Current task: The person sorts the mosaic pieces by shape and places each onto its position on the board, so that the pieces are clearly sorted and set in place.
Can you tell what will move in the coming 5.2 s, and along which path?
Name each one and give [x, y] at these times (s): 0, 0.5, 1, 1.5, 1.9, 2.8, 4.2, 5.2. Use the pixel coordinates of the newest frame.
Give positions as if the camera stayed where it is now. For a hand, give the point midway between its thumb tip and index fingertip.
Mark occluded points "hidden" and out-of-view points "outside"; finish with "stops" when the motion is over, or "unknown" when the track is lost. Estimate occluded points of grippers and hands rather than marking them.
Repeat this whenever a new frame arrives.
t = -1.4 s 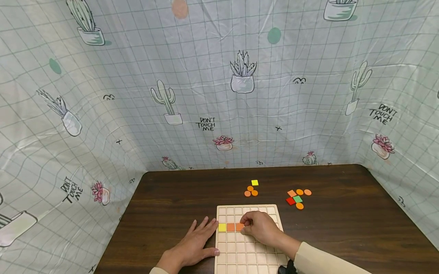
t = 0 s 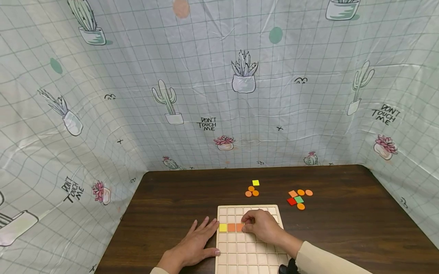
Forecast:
right hand: [243, 225] [247, 215] [255, 194] [258, 182] [258, 180] [257, 182] [257, 178] [255, 183]

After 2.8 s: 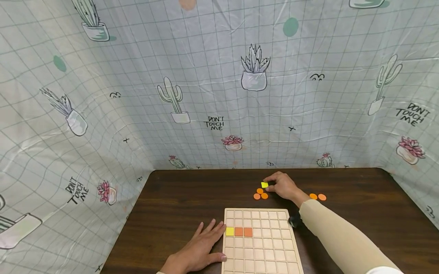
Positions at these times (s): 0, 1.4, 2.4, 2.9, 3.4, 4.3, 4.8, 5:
yellow square tile: [265, 185] [264, 181] [262, 187] [263, 193] [264, 200] [263, 212] [260, 226] [260, 227]
right hand: [266, 184] [266, 180] [264, 186] [265, 192] [266, 199] [266, 212] [263, 223] [263, 225]

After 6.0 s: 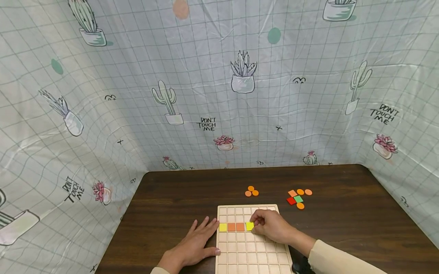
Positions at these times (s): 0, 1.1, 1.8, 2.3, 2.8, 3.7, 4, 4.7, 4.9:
right hand: [252, 225] [252, 227] [251, 227] [252, 224] [256, 215] [297, 194] stops

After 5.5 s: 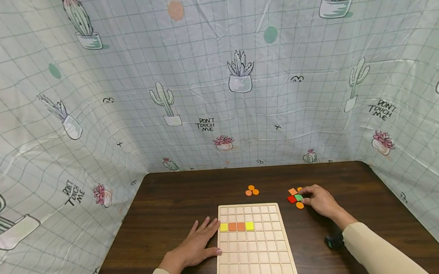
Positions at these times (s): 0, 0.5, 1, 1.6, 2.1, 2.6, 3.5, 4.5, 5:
green square tile: [298, 197] [299, 198] [301, 195] [301, 194] [295, 194] [288, 197] [274, 210] [261, 221] [259, 225]
right hand: [299, 196] [300, 198] [301, 195] [301, 194] [296, 194] [289, 196] [276, 208] [263, 221] [261, 224]

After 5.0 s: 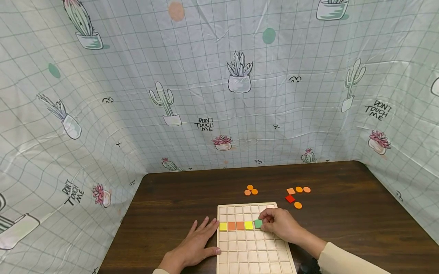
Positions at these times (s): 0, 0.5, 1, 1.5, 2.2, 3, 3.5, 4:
right hand: [260, 223] [259, 225] [259, 225] [258, 225] [263, 215] [283, 200] [290, 198] [288, 200]

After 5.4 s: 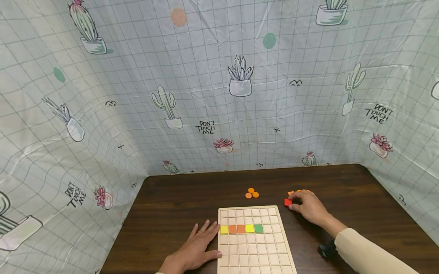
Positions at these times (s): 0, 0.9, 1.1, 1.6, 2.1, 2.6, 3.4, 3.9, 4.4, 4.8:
red square tile: [288, 202] [285, 202] [285, 204] [282, 208] [278, 215] [273, 221] [268, 227] stops
right hand: [288, 202] [286, 201] [285, 203] [284, 207] [279, 214] [275, 220] [269, 227] stops

